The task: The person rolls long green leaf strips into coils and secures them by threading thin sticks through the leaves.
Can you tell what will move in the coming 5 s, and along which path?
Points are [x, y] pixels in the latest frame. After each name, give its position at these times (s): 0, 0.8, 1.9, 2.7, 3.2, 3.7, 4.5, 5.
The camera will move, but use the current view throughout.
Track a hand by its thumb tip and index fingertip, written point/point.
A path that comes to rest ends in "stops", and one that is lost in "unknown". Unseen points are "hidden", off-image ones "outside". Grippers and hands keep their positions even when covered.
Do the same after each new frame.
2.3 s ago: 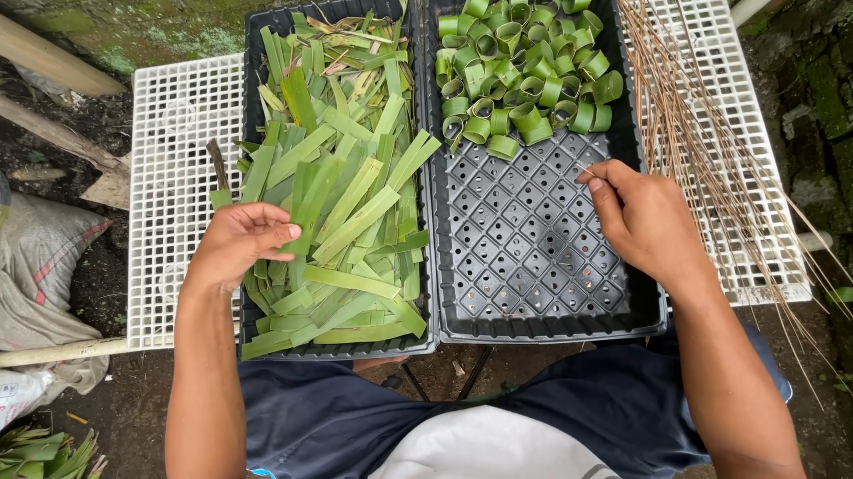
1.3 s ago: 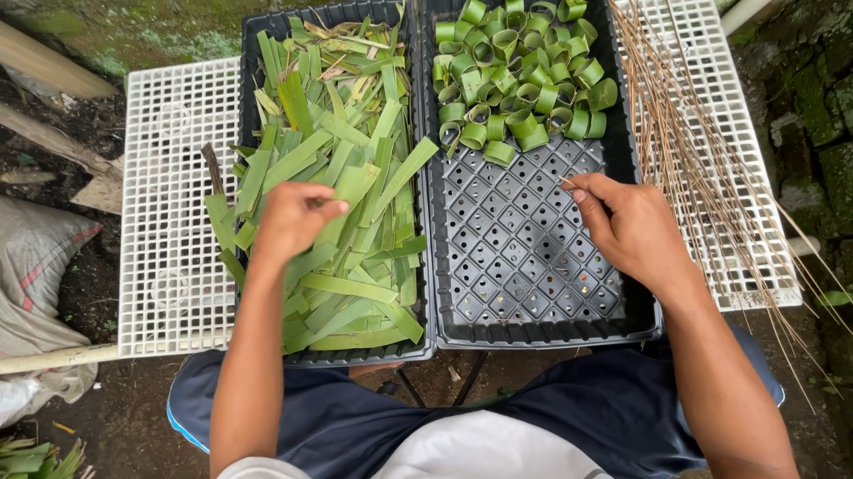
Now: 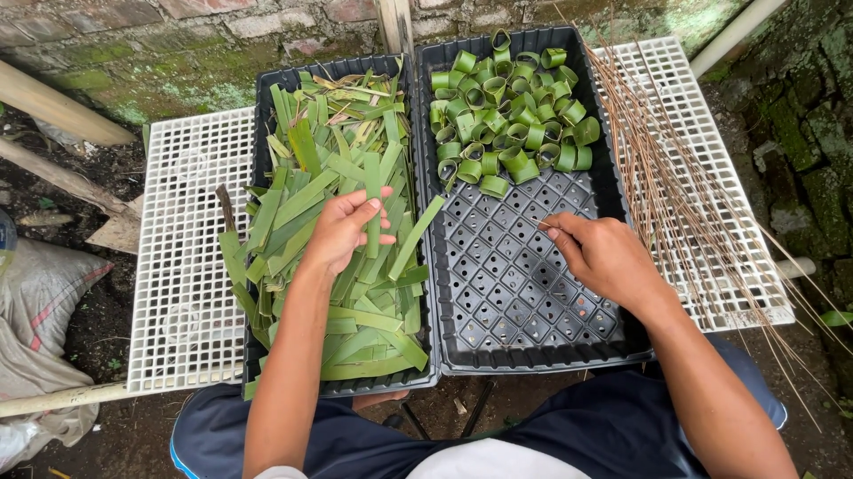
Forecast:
green leaf strip: [372, 205] [379, 238] [369, 213] [487, 243] [497, 229] [480, 220] [482, 238] [494, 238]
thin brown stick: [546, 225] [541, 225] [534, 229] hidden hidden [506, 252] [500, 287] [515, 249]
left hand: [381, 203]/[391, 192] [364, 256]/[366, 252] [362, 238]/[367, 234] [491, 223]/[498, 223] [486, 220]/[495, 206] [473, 218]/[475, 207] [490, 228]/[494, 217] [489, 227]/[496, 214]
right hand: [555, 229]/[542, 227] [551, 232]/[542, 231] [541, 242]/[535, 232] [494, 271]/[488, 273] [506, 246]/[502, 246] [505, 254]/[502, 259] [500, 262]/[485, 265] [503, 257]/[501, 260]

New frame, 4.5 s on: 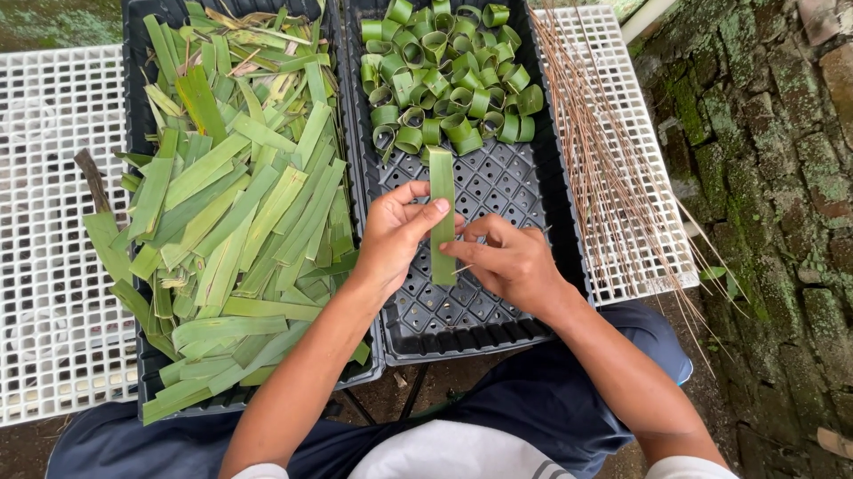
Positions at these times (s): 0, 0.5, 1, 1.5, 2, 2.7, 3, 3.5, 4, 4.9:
green leaf strip: [441, 216] [454, 216] [461, 225] [470, 231] [462, 232] [465, 213] [462, 216] [467, 214] [469, 218] [445, 212]
thin brown stick: [461, 269] [474, 226] [486, 203] [489, 207] [488, 239] hidden hidden hidden [492, 234] [478, 222]
left hand: [448, 205]/[451, 191] [448, 203]/[456, 189] [446, 204]/[462, 195] [438, 211]/[473, 207] [433, 209]/[469, 212] [463, 227]/[464, 232] [461, 220]/[464, 232] [475, 233]/[475, 220] [475, 237]/[479, 224] [461, 228]/[466, 212]
right hand: [461, 241]/[445, 246] [461, 235]/[459, 238] [461, 236]/[469, 244] [465, 240]/[473, 248] [478, 241]/[466, 239] [470, 235]/[471, 237] [460, 235]/[470, 234] [468, 229]/[477, 236] [472, 225]/[475, 233] [484, 226]/[477, 222]

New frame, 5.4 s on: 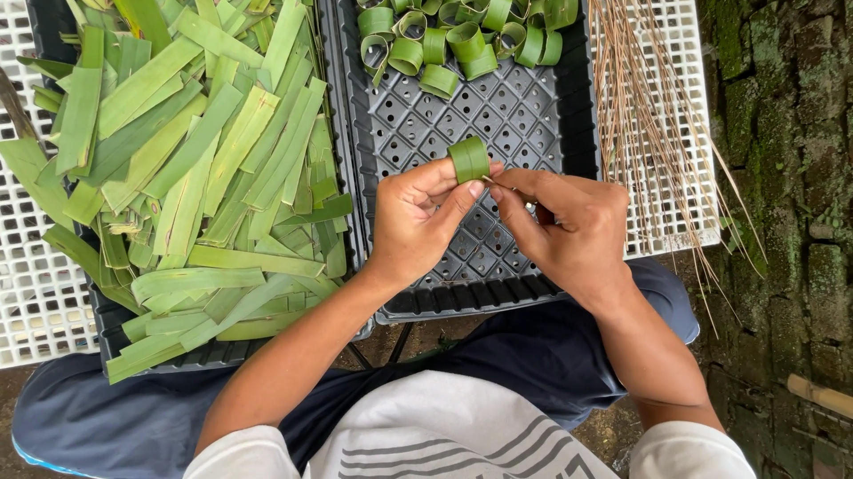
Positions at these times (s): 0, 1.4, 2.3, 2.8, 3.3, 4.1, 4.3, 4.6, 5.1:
green leaf strip: [469, 160] [469, 170] [477, 173] [471, 156] [480, 155] [483, 163] [482, 171] [480, 181] [481, 179]
thin brown stick: [492, 182] [481, 190] [542, 283] [482, 174] [488, 173] [494, 177] [494, 181] stops
left hand: [483, 181]/[491, 160] [472, 184]/[490, 177] [474, 180]/[497, 174] [466, 177]/[482, 161] [465, 173]/[484, 152] [473, 181]/[475, 171] [473, 184]/[478, 181] stops
right hand: [499, 183]/[496, 185] [490, 187]/[486, 201] [488, 181]/[488, 190] [491, 175]/[489, 179] [492, 170]/[490, 177] [492, 172]/[496, 180] [488, 176]/[495, 184] [485, 182]/[492, 190] [488, 182]/[493, 192]

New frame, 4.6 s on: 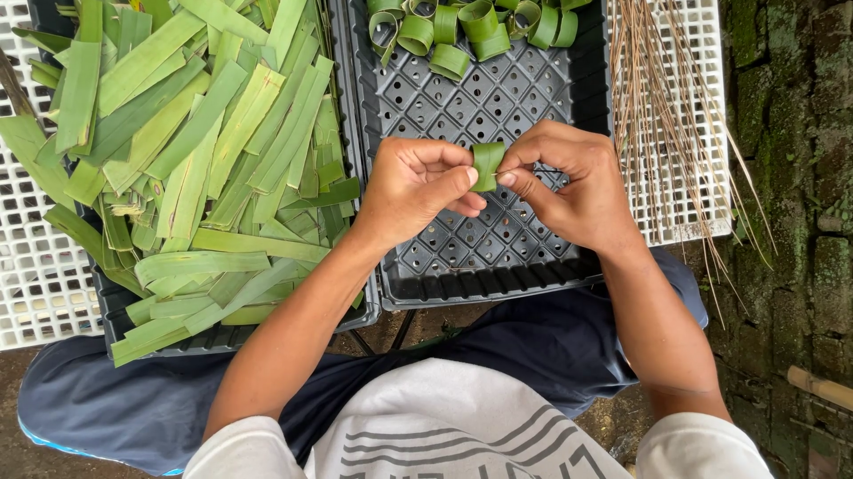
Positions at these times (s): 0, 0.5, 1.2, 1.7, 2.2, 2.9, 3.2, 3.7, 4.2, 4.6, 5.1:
green leaf strip: [486, 165] [488, 163] [493, 161] [487, 158] [486, 150] [478, 135] [495, 164] [495, 181] [490, 168] [493, 160] [495, 161]
left hand: [474, 176]/[483, 173] [480, 172]/[487, 170] [477, 175]/[490, 171] [476, 174]/[489, 173] [481, 172]/[490, 188] [478, 156]/[484, 163] [488, 178]/[496, 172] [480, 182]/[497, 178] [479, 175]/[494, 166] [487, 178]/[502, 159] [475, 164]/[481, 157]
right hand: [492, 167]/[499, 175] [495, 166]/[500, 176] [503, 172]/[507, 172] [502, 169]/[505, 172] [502, 155]/[505, 165] [512, 136]/[511, 146] [479, 195]/[503, 130] [488, 194]/[511, 144] [485, 195]/[501, 156] [517, 165]/[515, 161] [514, 161]/[510, 171]

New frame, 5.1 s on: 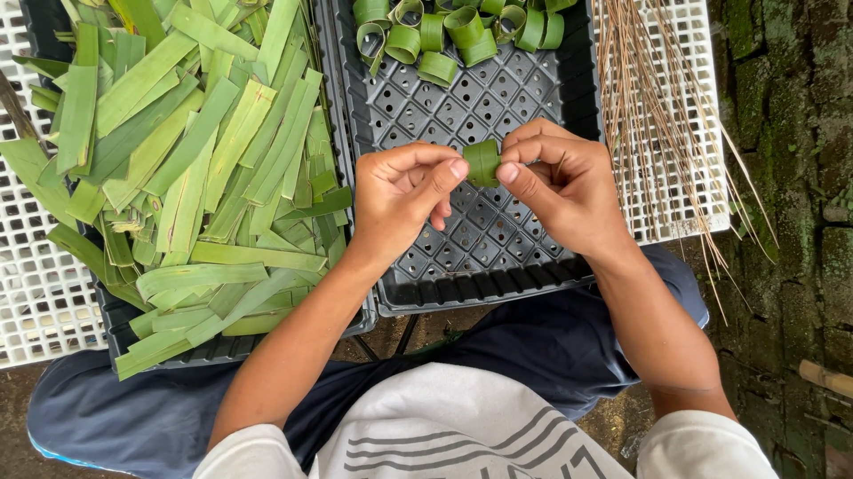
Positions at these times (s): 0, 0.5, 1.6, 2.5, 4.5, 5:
green leaf strip: [481, 162] [486, 168] [489, 175] [496, 175] [546, 76] [546, 76]
thin brown stick: hidden [535, 229] hidden hidden [394, 81] [392, 86]
pale yellow-green leaf strip: [239, 136] [239, 136] [239, 136] [239, 136] [239, 136] [230, 158]
left hand: [461, 166]/[467, 159] [467, 171]/[471, 179] [459, 154]/[476, 164] [481, 182]/[468, 135] unknown
right hand: [501, 162]/[497, 172] [505, 162]/[500, 181] [470, 205]/[480, 147] [476, 181]/[481, 155] [301, 130]/[309, 127] [312, 99]/[268, 103]

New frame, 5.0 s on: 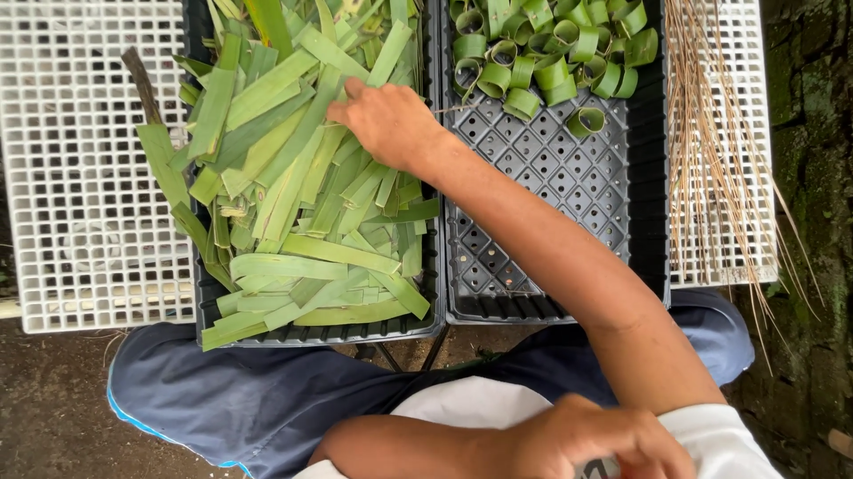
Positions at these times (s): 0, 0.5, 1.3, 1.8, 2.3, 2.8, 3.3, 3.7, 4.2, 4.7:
green leaf strip: [333, 55] [338, 54] [396, 36] [429, 49] [647, 82] [640, 93] [642, 102] [682, 122] [682, 137] [688, 142]
thin brown stick: [453, 109] [472, 91] hidden hidden hidden hidden hidden hidden [609, 238] [621, 235]
pale yellow-green leaf strip: [324, 153] [304, 131] hidden hidden hidden hidden hidden hidden hidden hidden
right hand: [381, 113]/[339, 113] [402, 64]/[371, 66] [438, 51]/[433, 35] [630, 100]/[604, 103] [619, 141]/[613, 118] [583, 152]/[584, 143] [576, 141]/[566, 146] [582, 140]/[573, 163] [583, 152]/[591, 175] [589, 157]/[579, 168]

